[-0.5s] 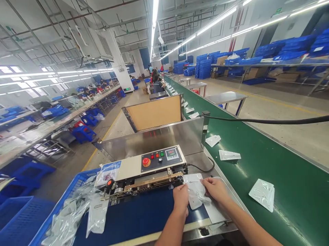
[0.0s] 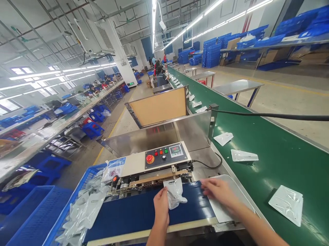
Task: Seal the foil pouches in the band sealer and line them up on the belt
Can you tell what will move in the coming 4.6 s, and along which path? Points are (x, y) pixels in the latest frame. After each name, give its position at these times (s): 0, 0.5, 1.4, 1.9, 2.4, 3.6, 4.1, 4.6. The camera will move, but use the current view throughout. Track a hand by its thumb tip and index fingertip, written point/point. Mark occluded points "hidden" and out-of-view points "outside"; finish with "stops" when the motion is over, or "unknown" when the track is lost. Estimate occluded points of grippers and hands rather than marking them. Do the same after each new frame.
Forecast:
silver foil pouch: (174, 192) (148, 196) (106, 202) hidden hidden hidden hidden hidden
silver foil pouch: (287, 204) (291, 203) (207, 192) (183, 189) (157, 192) (98, 204) hidden hidden
silver foil pouch: (244, 156) (244, 156) (244, 156) (244, 156) (272, 183) (201, 188) (173, 193) (173, 193)
left hand: (168, 184)/(170, 187) (156, 201)/(156, 200) (201, 183)/(203, 188) (176, 181)/(177, 183) (157, 201)/(157, 201) (194, 178)/(197, 188) (159, 198)/(157, 195) (168, 201)/(168, 199)
right hand: (200, 178)/(201, 184) (296, 193)/(298, 202) (213, 183)/(221, 193) (190, 176)/(195, 183) (274, 167)/(275, 181) (204, 176)/(211, 185) (233, 164)/(237, 168) unknown

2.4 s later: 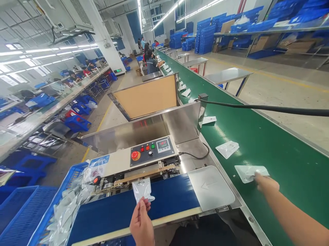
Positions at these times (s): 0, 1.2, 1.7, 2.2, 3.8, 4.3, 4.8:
silver foil pouch: (142, 191) (74, 213) hidden hidden hidden hidden hidden
silver foil pouch: (251, 173) (186, 182) (160, 188) (160, 188) hidden hidden hidden
silver foil pouch: (227, 149) (227, 149) (227, 149) hidden (140, 184) stops
silver foil pouch: (209, 120) (209, 120) (209, 120) (209, 120) (229, 149) (224, 147) (232, 151)
left hand: (143, 200)/(143, 199) (180, 172)/(183, 181) (145, 195)/(144, 192) (152, 199)/(154, 195) (135, 205)/(135, 203) (145, 207)/(145, 207) (155, 196)/(155, 196)
right hand: (254, 156)/(253, 168) (190, 170)/(196, 177) (217, 155)/(221, 158) unknown

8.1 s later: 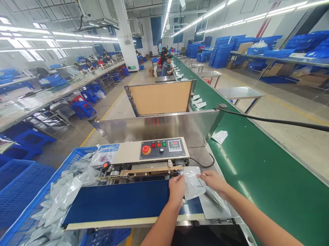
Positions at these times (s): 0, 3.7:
left hand: (186, 171)/(187, 181) (51, 231)/(69, 210)
right hand: (194, 174)/(203, 180) outside

